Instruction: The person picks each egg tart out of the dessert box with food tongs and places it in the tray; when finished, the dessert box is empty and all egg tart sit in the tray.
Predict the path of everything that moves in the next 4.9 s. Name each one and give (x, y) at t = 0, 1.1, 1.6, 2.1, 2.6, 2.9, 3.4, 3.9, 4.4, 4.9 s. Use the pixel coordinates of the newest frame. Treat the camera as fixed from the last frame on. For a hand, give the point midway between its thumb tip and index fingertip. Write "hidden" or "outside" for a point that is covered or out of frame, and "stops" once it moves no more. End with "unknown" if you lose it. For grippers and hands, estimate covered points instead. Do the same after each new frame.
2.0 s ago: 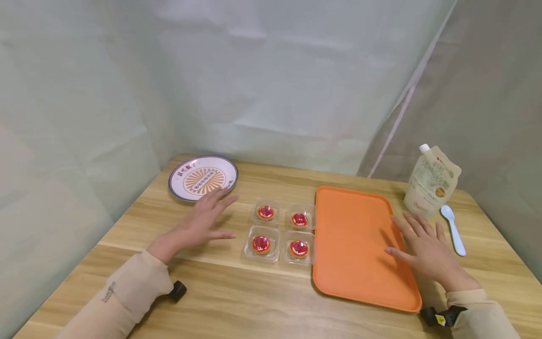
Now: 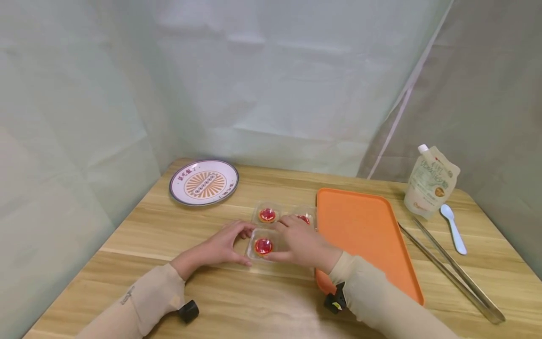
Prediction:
clear plastic lid: (263, 244) (263, 244) (264, 243) (266, 240) (270, 232) (272, 236) (274, 244) (270, 255) (260, 277) (251, 285)
left hand: (245, 247) (246, 247) (246, 246) (246, 245) (249, 239) (259, 241) (267, 246) (262, 256) (250, 276) (241, 286)
right hand: (256, 243) (245, 245) (248, 242) (251, 237) (264, 230) (270, 234) (275, 242) (274, 254) (264, 277) (253, 285)

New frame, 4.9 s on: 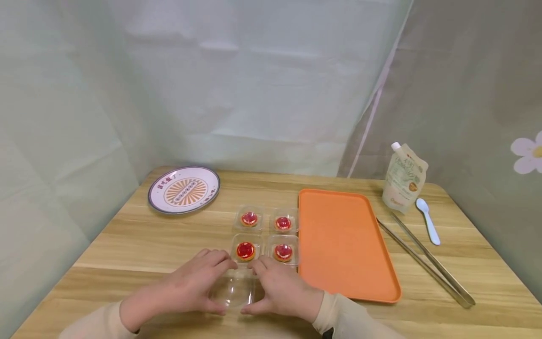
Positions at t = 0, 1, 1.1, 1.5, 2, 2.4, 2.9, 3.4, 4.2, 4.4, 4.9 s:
left hand: (223, 292) (225, 287) (226, 282) (234, 260) (251, 250) (258, 250) (262, 253) stops
right hand: (235, 290) (242, 287) (245, 284) (260, 265) (271, 248) (270, 250) (266, 253) (264, 252) (263, 251) (263, 250) (266, 247)

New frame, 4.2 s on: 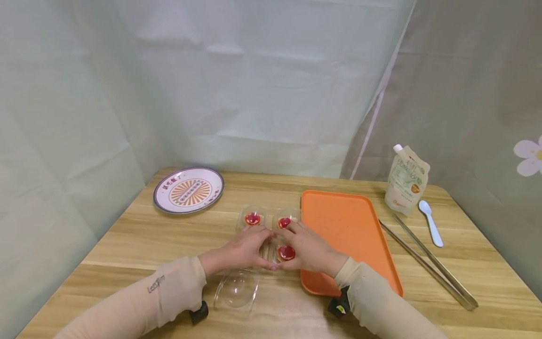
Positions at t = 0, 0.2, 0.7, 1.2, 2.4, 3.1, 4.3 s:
clear plastic lid: (286, 251) (287, 251) (287, 247) (288, 239) (292, 249) (291, 263) (282, 292)
left hand: (267, 255) (267, 256) (266, 255) (267, 250) (278, 252) (275, 270) (266, 293)
right hand: (266, 250) (266, 250) (269, 247) (282, 236) (294, 245) (295, 265) (285, 293)

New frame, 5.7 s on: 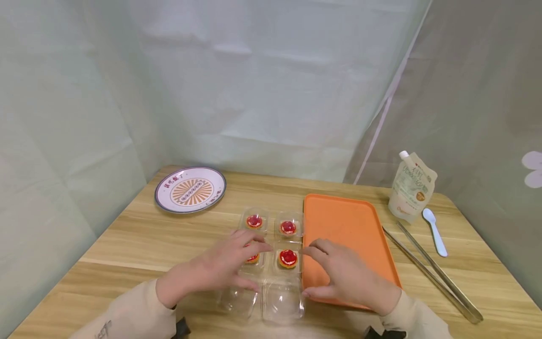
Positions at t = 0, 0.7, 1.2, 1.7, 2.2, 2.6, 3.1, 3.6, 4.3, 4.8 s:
clear plastic lid: (254, 219) (254, 219) (254, 219) (251, 218) (251, 218) (250, 218) (252, 213) (257, 199) (267, 190) (259, 194)
left hand: (257, 270) (236, 218) (235, 217) (234, 220) (235, 221) stops
right hand: (292, 272) (270, 229) (249, 215) (240, 215) (235, 220) (234, 220) (239, 212) (251, 198) (260, 188) (254, 192)

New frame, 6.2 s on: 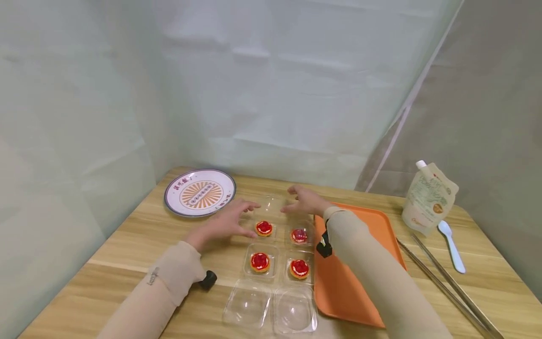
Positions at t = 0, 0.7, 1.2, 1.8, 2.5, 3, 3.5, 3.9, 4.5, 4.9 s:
clear plastic lid: (300, 234) (300, 234) (300, 234) (299, 232) (299, 232) (299, 232) (300, 230) (300, 229) (304, 220) (315, 211)
left hand: (250, 222) (270, 224) (282, 230) stops
right hand: (275, 200) (285, 205) (290, 223) (285, 233) (285, 231) (285, 232) (285, 228) (287, 228) (294, 221) (302, 212)

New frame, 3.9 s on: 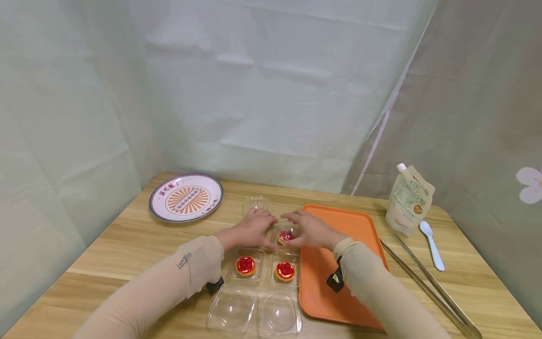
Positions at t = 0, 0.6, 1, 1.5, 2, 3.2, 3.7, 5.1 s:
clear plastic lid: (286, 232) (290, 222) (299, 213) (299, 205) (290, 208) (288, 211) stops
left hand: (269, 237) (270, 236) (270, 237) (270, 237) (270, 237) (270, 233) (263, 222) (267, 266)
right hand: (273, 231) (280, 224) (288, 214) (291, 203) (283, 205) (285, 208) (292, 201) (355, 245)

